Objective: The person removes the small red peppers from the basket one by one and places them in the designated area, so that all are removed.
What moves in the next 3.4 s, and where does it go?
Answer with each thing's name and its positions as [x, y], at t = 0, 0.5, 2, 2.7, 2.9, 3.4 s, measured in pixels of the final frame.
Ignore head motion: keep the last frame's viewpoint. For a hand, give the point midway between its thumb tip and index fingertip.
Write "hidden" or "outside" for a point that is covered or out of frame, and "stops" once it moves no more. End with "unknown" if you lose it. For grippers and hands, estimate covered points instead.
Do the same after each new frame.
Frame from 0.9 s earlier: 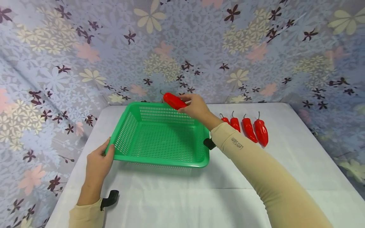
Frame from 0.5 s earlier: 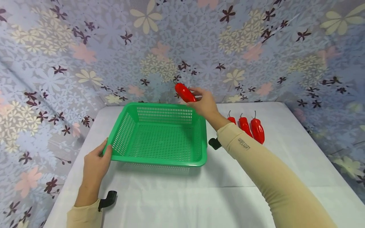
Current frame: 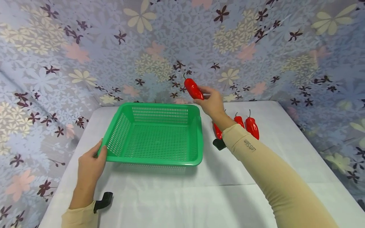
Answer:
small red pepper: [193, 89] [209, 90] [267, 120] [265, 129] stops
right hand: [200, 94] [216, 95] [274, 123] [272, 134] [274, 133] [285, 128]

